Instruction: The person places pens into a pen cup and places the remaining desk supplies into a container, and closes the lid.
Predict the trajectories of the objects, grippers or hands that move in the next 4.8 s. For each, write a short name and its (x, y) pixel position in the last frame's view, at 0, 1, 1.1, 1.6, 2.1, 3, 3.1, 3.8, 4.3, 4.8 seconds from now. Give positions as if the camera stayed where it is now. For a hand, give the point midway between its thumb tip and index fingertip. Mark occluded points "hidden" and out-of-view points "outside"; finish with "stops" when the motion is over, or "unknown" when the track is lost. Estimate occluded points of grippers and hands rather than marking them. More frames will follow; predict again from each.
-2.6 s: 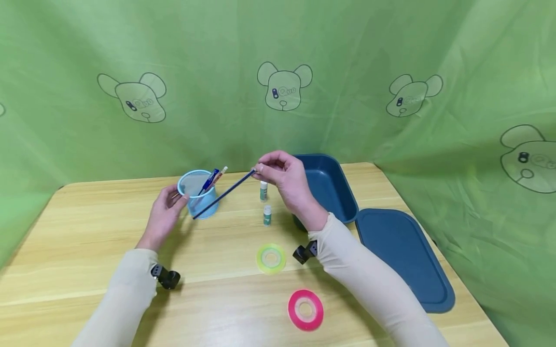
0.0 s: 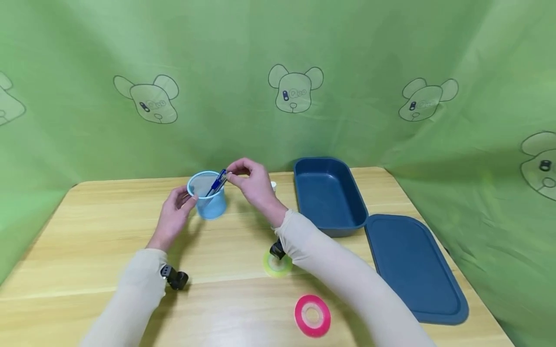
left hand: (208, 191) (209, 192) (209, 191) (205, 191) (235, 208) (318, 292) (319, 295) (325, 301) (320, 302) (318, 301)
right hand: (241, 173) (259, 170) (262, 171) (291, 164) (356, 169) (369, 191) (370, 192) stops

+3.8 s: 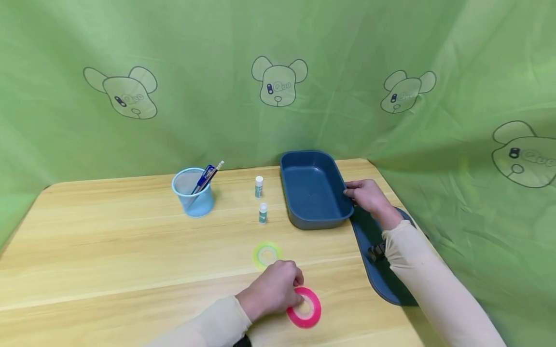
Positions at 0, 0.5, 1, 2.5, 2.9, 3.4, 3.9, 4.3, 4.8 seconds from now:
pink tape roll: (304, 307) (304, 307) (302, 303) (300, 240) (307, 205) (314, 193) (312, 195) (311, 198) (309, 201)
left hand: (314, 292) (310, 293) (307, 292) (306, 233) (313, 200) (319, 192) (322, 189) (322, 191) (317, 183)

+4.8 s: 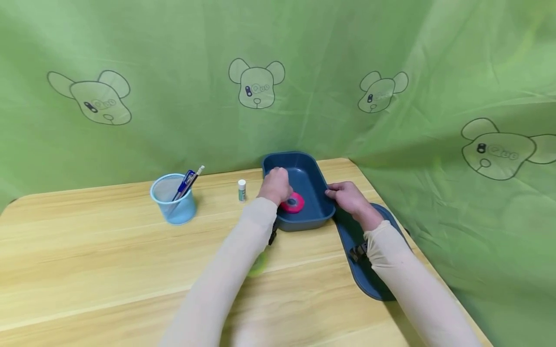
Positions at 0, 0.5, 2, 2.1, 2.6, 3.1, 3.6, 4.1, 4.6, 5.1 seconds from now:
yellow-green tape roll: (256, 265) (256, 265) (256, 265) (256, 265) (256, 265) (253, 260) (252, 259) (257, 259) (282, 215) (309, 198)
left hand: (300, 184) (304, 184) (258, 233) (257, 236) (260, 248) (265, 250) (263, 251) (269, 249) (291, 209) (315, 193)

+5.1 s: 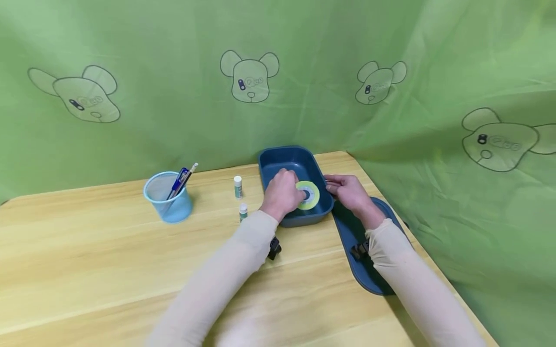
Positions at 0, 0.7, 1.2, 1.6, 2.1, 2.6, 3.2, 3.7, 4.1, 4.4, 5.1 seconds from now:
yellow-green tape roll: (306, 195) (304, 205) (306, 209) stops
left hand: (313, 189) (311, 201) (310, 199) (313, 196) (317, 191) (306, 190) (257, 200) (238, 212) (249, 213) (257, 212) (260, 213)

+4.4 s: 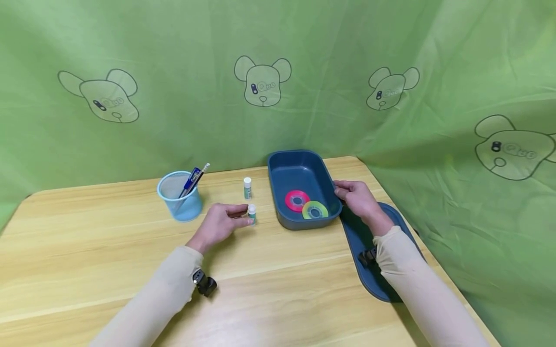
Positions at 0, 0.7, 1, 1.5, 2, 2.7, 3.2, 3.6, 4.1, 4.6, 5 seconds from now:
white and teal glue stick: (252, 214) (252, 214) (253, 207) (268, 180) (282, 170) (287, 166) (285, 168) (283, 176) stops
left hand: (266, 213) (268, 214) (270, 206) (285, 179) (298, 167) (303, 163) (300, 163) (295, 159) (284, 154) (267, 163) (257, 175)

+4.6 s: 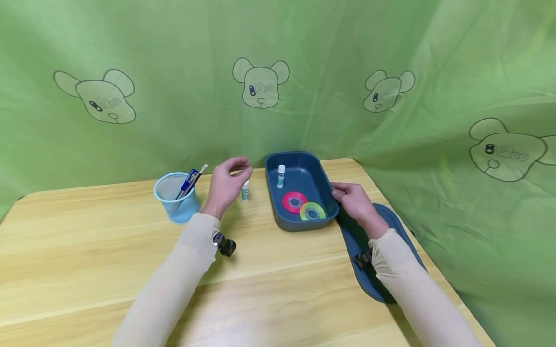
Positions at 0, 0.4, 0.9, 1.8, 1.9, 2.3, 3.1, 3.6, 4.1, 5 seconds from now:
white and teal glue stick: (245, 191) (245, 191) (245, 191) (245, 191) (245, 191) (245, 189) (245, 188) (248, 180) (271, 170) (287, 173)
left hand: (265, 165) (255, 176) (251, 187) (254, 193) (256, 192) (259, 192) (259, 188) (263, 180) (285, 169) (291, 168)

